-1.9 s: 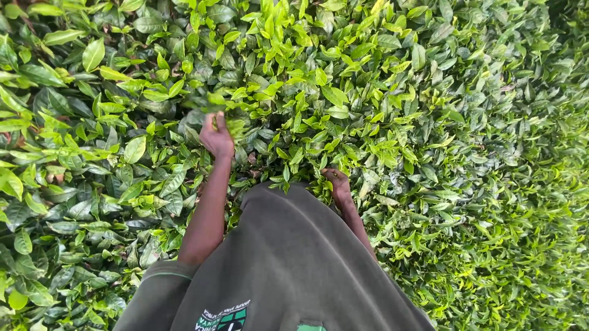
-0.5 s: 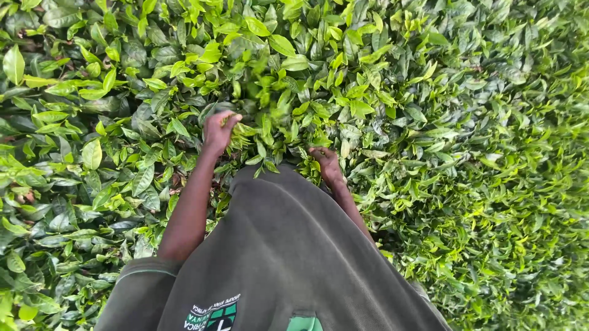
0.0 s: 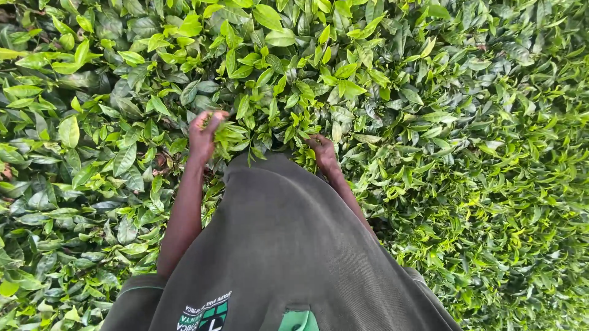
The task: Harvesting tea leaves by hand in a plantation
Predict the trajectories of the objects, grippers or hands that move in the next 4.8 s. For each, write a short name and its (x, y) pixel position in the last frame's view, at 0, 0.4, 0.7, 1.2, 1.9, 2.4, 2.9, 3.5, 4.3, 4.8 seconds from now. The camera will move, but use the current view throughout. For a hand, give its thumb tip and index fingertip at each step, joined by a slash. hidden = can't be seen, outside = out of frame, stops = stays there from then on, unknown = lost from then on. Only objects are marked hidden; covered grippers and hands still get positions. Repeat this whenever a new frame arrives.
bunch of plucked green tea shoots: (229, 139) (247, 158) (254, 160) (254, 147) (272, 143) (274, 132) (279, 140) (266, 132) (236, 119) (253, 125)
bunch of plucked green tea shoots: (305, 156) (310, 158) (313, 161) (312, 161) (307, 155) (304, 162) (291, 127) (288, 133) (278, 132) (278, 133)
left hand: (223, 116)/(224, 117) (247, 142)/(251, 141) (253, 139)/(248, 138) (248, 130)/(249, 130) (269, 135)/(271, 129) (261, 109)/(263, 115) (270, 119)/(272, 122) (258, 108)/(254, 116) (220, 92)/(223, 97) (254, 103)/(251, 104)
right hand: (305, 138)/(303, 138) (308, 140)/(306, 141) (311, 141)/(310, 142) (309, 141)/(306, 140) (310, 137)/(314, 126) (303, 134)/(300, 149) (302, 115)/(303, 114) (292, 110)/(291, 117) (286, 104)/(280, 111) (281, 109)/(280, 102)

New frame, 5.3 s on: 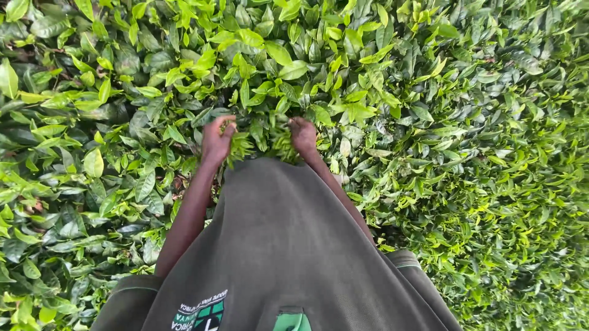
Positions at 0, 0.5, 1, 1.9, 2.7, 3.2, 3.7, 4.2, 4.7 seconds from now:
bunch of plucked green tea shoots: (238, 146) (240, 170) (251, 98) (238, 110) (244, 123) (267, 123) (278, 128) (313, 93) (288, 124)
bunch of plucked green tea shoots: (284, 145) (270, 150) (283, 157) (268, 124) (298, 117) (298, 131) (311, 117) (312, 131) (334, 140)
left hand: (235, 124)/(237, 120) (255, 148)/(255, 142) (249, 70)/(234, 80) (227, 86)/(232, 90) (250, 100)/(251, 103) (278, 100)/(279, 96) (301, 102)/(286, 80) (326, 67)/(325, 64) (296, 97)/(294, 93)
right hand: (285, 127)/(282, 125) (260, 124)/(257, 112) (276, 138)/(263, 128) (275, 82)/(273, 97) (322, 89)/(308, 94) (319, 110)/(312, 111) (333, 90)/(321, 114) (329, 116)/(324, 110) (345, 122)/(345, 114)

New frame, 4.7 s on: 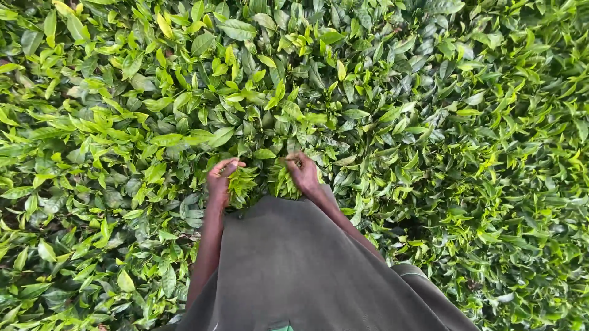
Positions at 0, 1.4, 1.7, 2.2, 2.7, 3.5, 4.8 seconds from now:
bunch of plucked green tea shoots: (241, 185) (271, 146) (282, 119) (271, 135) (279, 153) (257, 185) (247, 181)
bunch of plucked green tea shoots: (283, 179) (299, 143) (314, 137) (314, 136) (316, 99) (298, 61) (344, 99)
left hand: (234, 161)/(234, 157) (271, 122)/(268, 118) (275, 98)/(276, 100) (271, 113)/(267, 112) (277, 128)/(281, 129) (254, 161)/(253, 161) (248, 157)/(246, 156)
right hand: (284, 161)/(283, 153) (307, 118)/(304, 121) (325, 116)/(323, 114) (322, 103)/(315, 117) (330, 74)/(328, 86) (329, 38)/(308, 54) (365, 80)/(372, 84)

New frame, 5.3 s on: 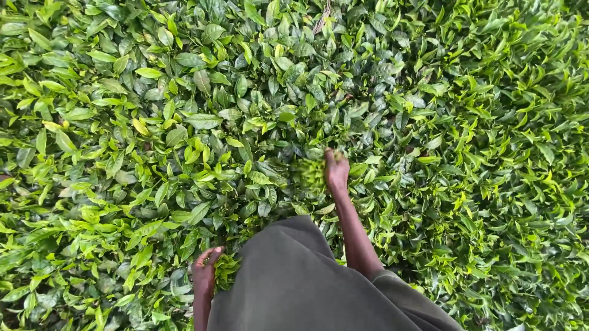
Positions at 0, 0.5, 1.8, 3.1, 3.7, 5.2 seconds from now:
bunch of plucked green tea shoots: (225, 270) (228, 273) (201, 289) (169, 302) (187, 292) (212, 300)
bunch of plucked green tea shoots: (312, 176) (299, 178) (227, 197) (200, 185) (219, 194) (188, 164)
left hand: (220, 247)/(218, 246) (214, 259)/(216, 258) (185, 273)/(189, 272) (158, 284)/(163, 283) (174, 280)/(178, 278) (197, 288)/(202, 288)
right hand: (328, 147)/(328, 154) (289, 146)/(298, 152) (213, 181)/(223, 186) (193, 166)/(201, 164) (199, 155)/(217, 154) (170, 152)/(172, 142)

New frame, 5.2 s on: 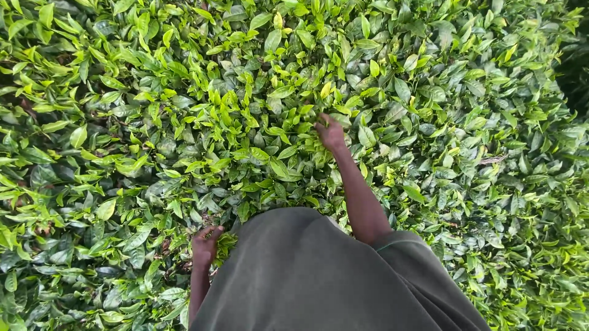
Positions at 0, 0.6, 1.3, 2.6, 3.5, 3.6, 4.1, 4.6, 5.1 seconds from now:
bunch of plucked green tea shoots: (225, 246) (218, 258) (214, 257) (216, 274) (224, 273) (221, 273) (259, 196) (286, 170) (253, 197)
bunch of plucked green tea shoots: (313, 144) (306, 96) (319, 87) (322, 136) (330, 135) (324, 129) (322, 150) (295, 158) (293, 160)
left hand: (224, 227)/(224, 229) (216, 239)/(217, 242) (217, 242)/(216, 243) (213, 257)/(217, 255) (209, 272)/(217, 262) (211, 274)/(218, 254) (256, 175)/(258, 172) (277, 152)/(281, 156) (247, 176)/(252, 174)
right hand: (315, 126)/(320, 120) (324, 81)/(321, 85) (334, 66)/(342, 71) (345, 111)/(350, 120) (335, 116)/(340, 105) (332, 106)/(333, 100) (314, 126)/(317, 132) (299, 129)/(303, 134) (296, 138)/(297, 132)

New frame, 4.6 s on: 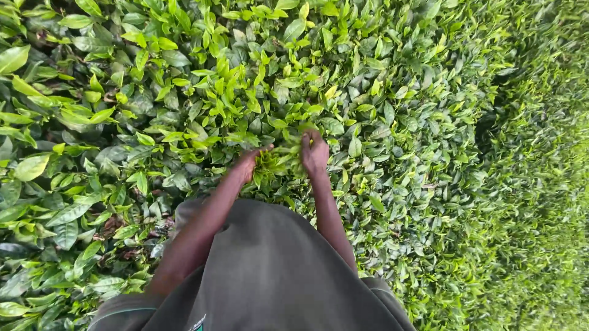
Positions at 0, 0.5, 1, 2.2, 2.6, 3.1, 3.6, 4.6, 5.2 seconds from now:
bunch of plucked green tea shoots: (266, 166) (242, 191) (246, 184) (227, 193) (210, 206) (200, 212) (198, 213) (194, 212) (192, 215)
bunch of plucked green tea shoots: (291, 158) (279, 159) (286, 156) (291, 153) (292, 156) (299, 117) (302, 120) (287, 96) (287, 83)
left hand: (262, 146)/(262, 151) (241, 167)/(245, 166) (247, 164)/(245, 161) (229, 174)/(228, 171) (207, 185)/(206, 182) (201, 191)/(201, 188) (199, 191)/(201, 191) (195, 193)/(196, 193) (191, 193)/(193, 193)
right hand: (303, 131)/(301, 136) (289, 138)/(289, 131) (291, 134)/(295, 127) (295, 136)/(304, 125) (306, 131)/(301, 138) (314, 93)/(313, 96) (320, 92)/(323, 106) (298, 70)/(299, 83) (295, 59)/(300, 61)

